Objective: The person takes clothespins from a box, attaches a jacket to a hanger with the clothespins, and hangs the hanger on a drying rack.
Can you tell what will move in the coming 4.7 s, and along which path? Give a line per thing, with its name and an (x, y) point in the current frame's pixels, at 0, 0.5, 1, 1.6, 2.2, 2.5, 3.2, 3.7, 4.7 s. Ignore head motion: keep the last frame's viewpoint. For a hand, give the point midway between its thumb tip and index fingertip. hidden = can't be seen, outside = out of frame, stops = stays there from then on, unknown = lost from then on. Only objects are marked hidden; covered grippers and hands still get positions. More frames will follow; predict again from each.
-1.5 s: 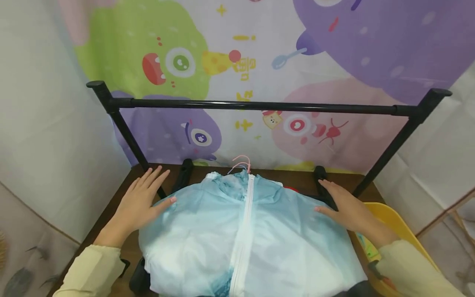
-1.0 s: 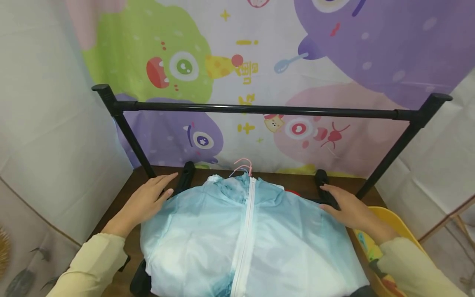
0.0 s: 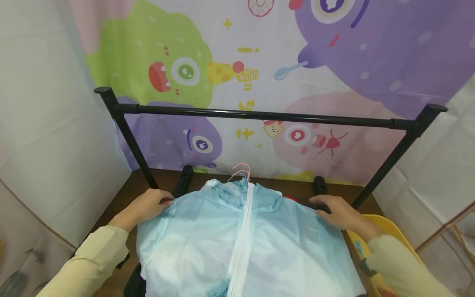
right hand: (307, 203) (303, 209) (304, 214) (309, 212) (314, 208) (314, 209) (321, 209) (339, 213) (354, 231)

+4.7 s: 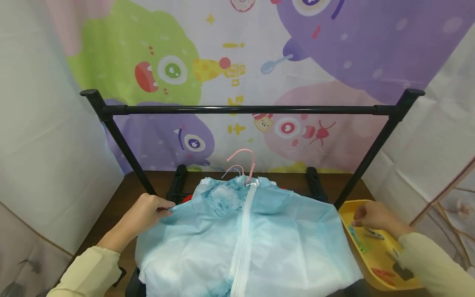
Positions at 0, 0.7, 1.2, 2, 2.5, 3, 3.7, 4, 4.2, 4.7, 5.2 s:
teal clothespin: (353, 232) (353, 232) (353, 232) (351, 230) (353, 231) (356, 229) (355, 224) (354, 221) (354, 219) (347, 210) (335, 201)
right hand: (346, 218) (347, 229) unknown

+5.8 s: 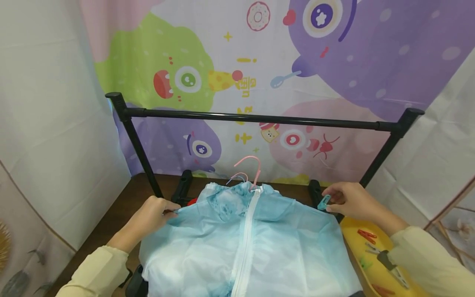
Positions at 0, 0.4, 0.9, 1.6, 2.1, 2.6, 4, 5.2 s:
teal clothespin: (324, 203) (319, 200) (311, 195) (290, 193) (265, 188) (235, 194) (203, 202) (203, 196)
right hand: (318, 200) (313, 196) (307, 193) (288, 191) (263, 187) (233, 193) (201, 194) (209, 196)

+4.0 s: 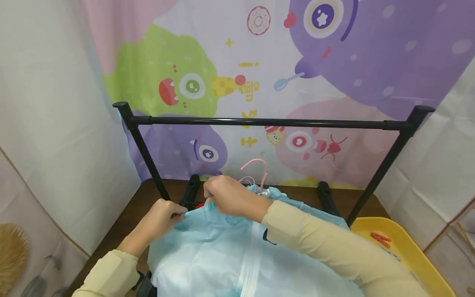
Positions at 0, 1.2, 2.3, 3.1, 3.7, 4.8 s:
right hand: (207, 197) (214, 200) (255, 200) (296, 205) (332, 213) (360, 222)

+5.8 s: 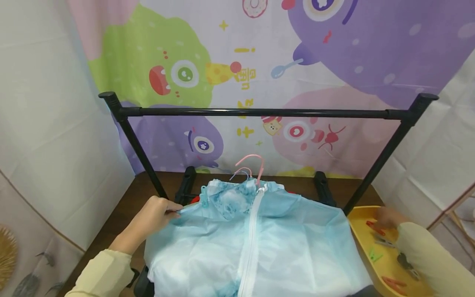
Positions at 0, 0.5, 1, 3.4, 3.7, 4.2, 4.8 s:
red clothespin: (376, 228) (376, 228) (368, 223) hidden (384, 219) (370, 214) (340, 199)

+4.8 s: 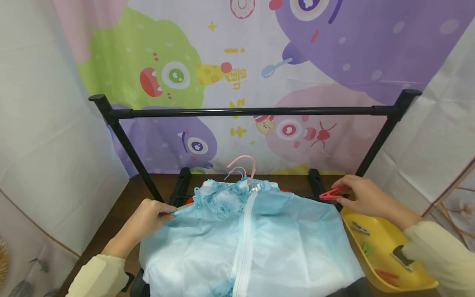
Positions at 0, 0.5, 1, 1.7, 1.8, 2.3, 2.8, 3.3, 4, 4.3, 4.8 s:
red clothespin: (331, 195) (314, 186) (311, 190) (304, 192) (304, 193) stops
right hand: (329, 193) (313, 184) (309, 186) (303, 188) (302, 189) (296, 193) (298, 189) (327, 200) (351, 208) (350, 210) (345, 210)

